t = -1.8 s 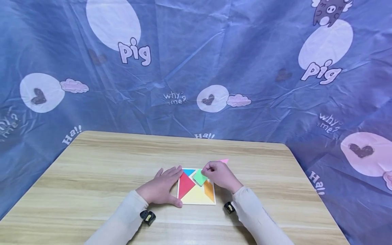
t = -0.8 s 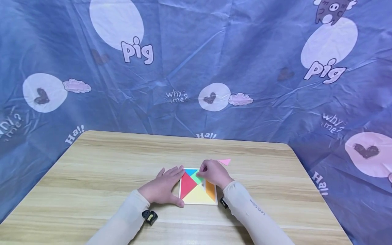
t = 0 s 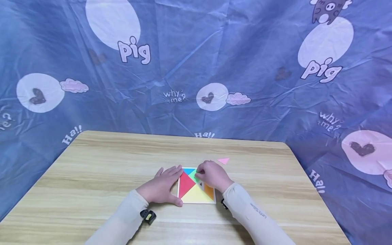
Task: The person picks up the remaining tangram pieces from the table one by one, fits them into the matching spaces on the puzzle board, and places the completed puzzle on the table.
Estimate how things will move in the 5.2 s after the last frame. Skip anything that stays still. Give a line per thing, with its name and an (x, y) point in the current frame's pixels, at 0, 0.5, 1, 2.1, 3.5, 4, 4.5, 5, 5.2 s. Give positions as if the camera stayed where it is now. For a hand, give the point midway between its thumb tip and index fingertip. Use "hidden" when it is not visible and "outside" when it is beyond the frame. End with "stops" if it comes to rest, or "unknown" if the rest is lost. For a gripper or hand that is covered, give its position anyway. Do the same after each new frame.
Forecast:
small pink triangle tangram piece: (224, 161) (224, 161) hidden (220, 160) (229, 171) (229, 171) (229, 172) (229, 174) (229, 175)
right hand: (200, 177) (200, 174) (217, 164) (225, 172) (234, 174) (232, 173) (231, 176) (233, 178) (234, 180)

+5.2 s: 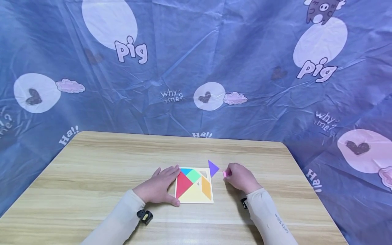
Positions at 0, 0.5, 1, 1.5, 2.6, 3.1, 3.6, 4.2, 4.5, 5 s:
small pink triangle tangram piece: (226, 174) (227, 174) (226, 175) (226, 176) (226, 177) (223, 175) (221, 169) (220, 168) (216, 171) (207, 175)
right hand: (231, 179) (232, 181) (232, 182) (231, 182) (231, 179) (230, 176) (228, 171) (226, 167) (224, 168) (216, 174)

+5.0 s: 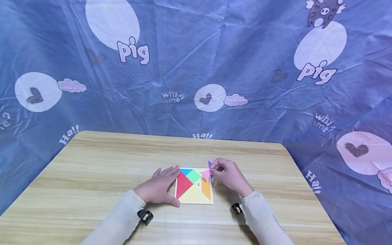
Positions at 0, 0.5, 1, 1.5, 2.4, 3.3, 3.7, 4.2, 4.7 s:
small pink triangle tangram piece: (206, 174) (200, 180) (199, 183) (202, 189) stops
purple triangle tangram piece: (211, 166) (211, 166) (211, 166) (211, 166) (211, 166) (216, 172) stops
right hand: (215, 173) (208, 178) (205, 180) (206, 186) (208, 194) (219, 178) stops

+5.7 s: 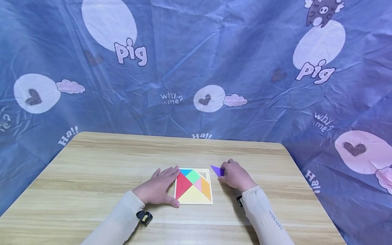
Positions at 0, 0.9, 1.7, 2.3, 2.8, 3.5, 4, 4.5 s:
purple triangle tangram piece: (218, 171) (221, 175) (221, 175) (220, 175) (214, 164) (207, 166) (205, 172) (204, 174)
right hand: (225, 178) (228, 180) (228, 178) (227, 172) (222, 165) (216, 167) (212, 171) (210, 171)

